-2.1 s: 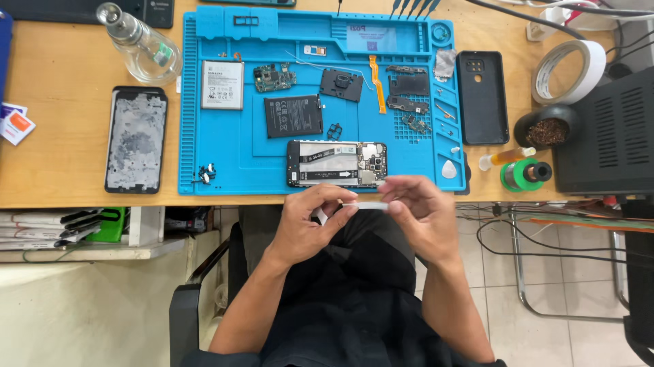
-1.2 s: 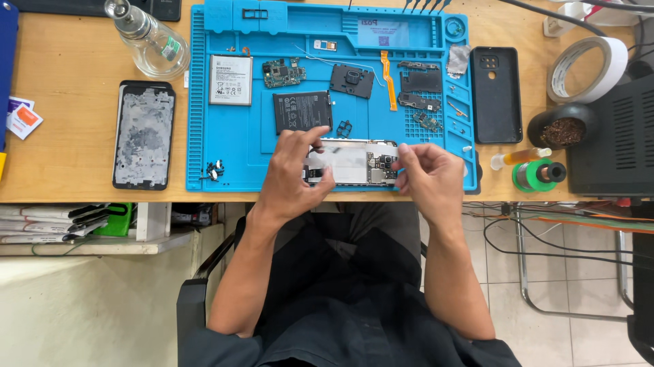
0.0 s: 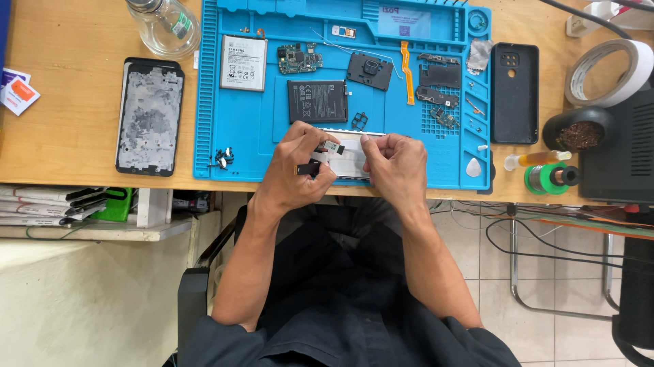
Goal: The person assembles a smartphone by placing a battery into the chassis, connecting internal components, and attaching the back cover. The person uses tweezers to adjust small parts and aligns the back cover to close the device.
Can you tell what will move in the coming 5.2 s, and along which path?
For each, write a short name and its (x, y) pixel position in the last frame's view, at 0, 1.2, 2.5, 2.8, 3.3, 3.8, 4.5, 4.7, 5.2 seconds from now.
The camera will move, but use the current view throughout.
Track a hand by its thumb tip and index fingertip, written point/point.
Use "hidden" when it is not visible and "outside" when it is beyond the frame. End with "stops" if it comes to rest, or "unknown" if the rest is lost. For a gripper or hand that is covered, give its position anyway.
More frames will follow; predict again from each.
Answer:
white adhesive tape strip: hidden hidden hidden hidden hidden hidden (314, 174) (373, 206) (423, 161)
left hand: (325, 168)/(334, 148) (327, 171)/(338, 149) (325, 169)/(339, 146) (326, 169)/(339, 145) (325, 171)/(339, 146) (326, 170)/(339, 146) (305, 207)/(308, 147) (375, 232)/(383, 193) (358, 174)/(357, 140)
right hand: (364, 138)/(363, 156) (369, 140)/(372, 147) (366, 140)/(369, 150) (367, 139)/(369, 150) (374, 146)/(381, 151) (360, 171)/(365, 151) (395, 195)/(400, 173) (367, 215)/(375, 197) (430, 162)/(431, 161)

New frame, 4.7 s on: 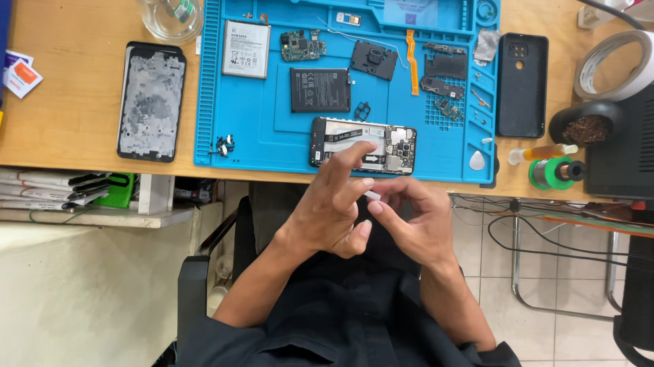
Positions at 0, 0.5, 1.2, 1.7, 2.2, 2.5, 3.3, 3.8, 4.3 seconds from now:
white adhesive tape strip: (372, 196) (425, 152) (353, 153) (356, 154) (352, 155) (352, 156) (353, 158) (366, 157) (353, 161)
left hand: (374, 222)/(382, 182) (358, 165)/(358, 130) (321, 167)/(319, 176) (321, 166)/(322, 172) (324, 169)/(325, 174) (332, 174)/(332, 165) (336, 177)/(336, 167) (351, 178)/(355, 163) (346, 174)/(344, 132)
right hand: (367, 206)/(375, 187) (432, 153)/(433, 152) (376, 159)/(372, 162) (384, 151)/(383, 164) (370, 153)/(369, 165) (372, 155)/(370, 163) (371, 156)/(379, 165) (376, 177)/(366, 164) (373, 180)/(365, 165)

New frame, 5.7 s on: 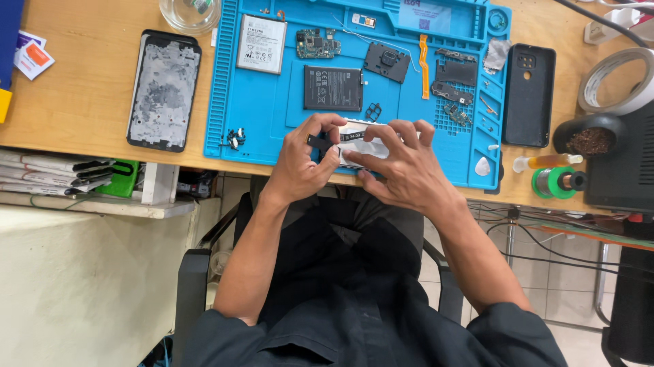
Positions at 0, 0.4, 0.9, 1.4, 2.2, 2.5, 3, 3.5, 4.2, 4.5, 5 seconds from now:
metal tweezers: hidden hidden hidden hidden hidden hidden hidden hidden outside (527, 31) (382, 200)
left hand: (334, 148)/(344, 125) (350, 159)/(364, 132) (335, 141)/(332, 103) (327, 145)/(316, 99) (328, 146)/(317, 98) (328, 147)/(317, 99) (330, 147)/(321, 100) (331, 146)/(322, 99) (333, 145)/(327, 100) (331, 143)/(322, 100) (328, 144)/(320, 99)
right hand: (357, 171)/(351, 160) (386, 176)/(380, 157) (379, 162)/(373, 148) (370, 159)/(362, 145) (365, 158)/(356, 143) (365, 158)/(358, 145) (404, 179)/(394, 167) (365, 166)/(367, 159) outside (473, 10)/(477, 16) (356, 182)/(358, 178)

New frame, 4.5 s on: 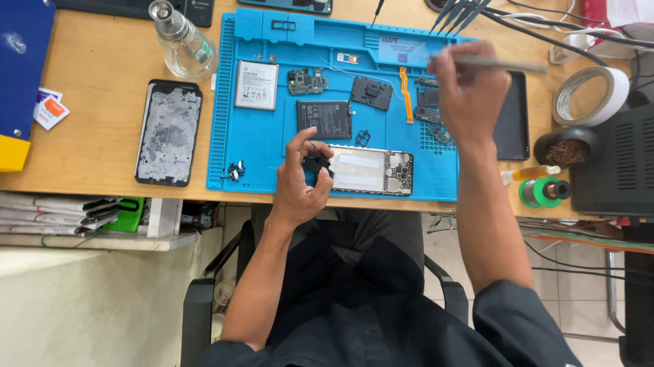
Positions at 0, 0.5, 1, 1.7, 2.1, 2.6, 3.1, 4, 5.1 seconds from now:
metal tweezers: (490, 64) (374, 220) (373, 217) (373, 219) (372, 220) (372, 219) (373, 218) (373, 218) (410, 227)
left hand: (325, 170)/(314, 131) (322, 171)/(312, 130) (322, 172)/(314, 131) (322, 172)/(314, 132) (322, 172)/(313, 132) (322, 173)/(314, 131) (323, 173)/(315, 131) (323, 173)/(315, 132) (370, 198)/(372, 185)
right hand: (442, 49)/(446, 54) (349, 204)/(351, 201) (348, 201)/(350, 197) (348, 200)/(349, 199) (347, 199)/(349, 198) (348, 197)/(349, 196) (348, 199)/(349, 197) (347, 199)/(349, 198) (385, 198)/(386, 199)

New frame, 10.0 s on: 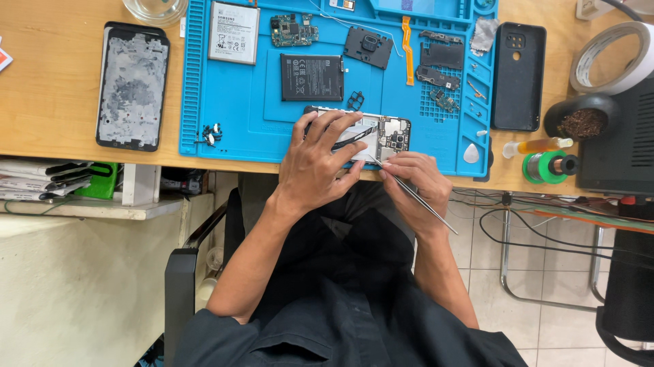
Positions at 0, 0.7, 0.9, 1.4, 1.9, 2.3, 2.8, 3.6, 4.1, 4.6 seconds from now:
white adhesive tape strip: (361, 154) (361, 154) (361, 154) (361, 154) (365, 157) (366, 155) (367, 155) (243, 142) (246, 180) (247, 194)
metal tweezers: (413, 195) (414, 194) (414, 194) (410, 192) (408, 193) (411, 194) (408, 191) (422, 196) (442, 221) (453, 218)
left hand: (360, 160)/(362, 147) (360, 160)/(362, 147) (361, 159)/(363, 148) (363, 158)/(367, 146) (365, 154)/(366, 146) (363, 151)/(366, 147) (361, 150)/(363, 148) (223, 144)/(225, 139) (239, 197)/(242, 185) (242, 184)/(243, 194)
right hand: (379, 168)/(383, 168) (380, 168)/(383, 167) (379, 169)/(382, 168) (378, 167)/(381, 166) (377, 167)/(380, 164) (379, 167)/(382, 167) (375, 164)/(378, 162) (393, 171)/(399, 165) (438, 203)/(415, 184) (445, 193)/(427, 181)

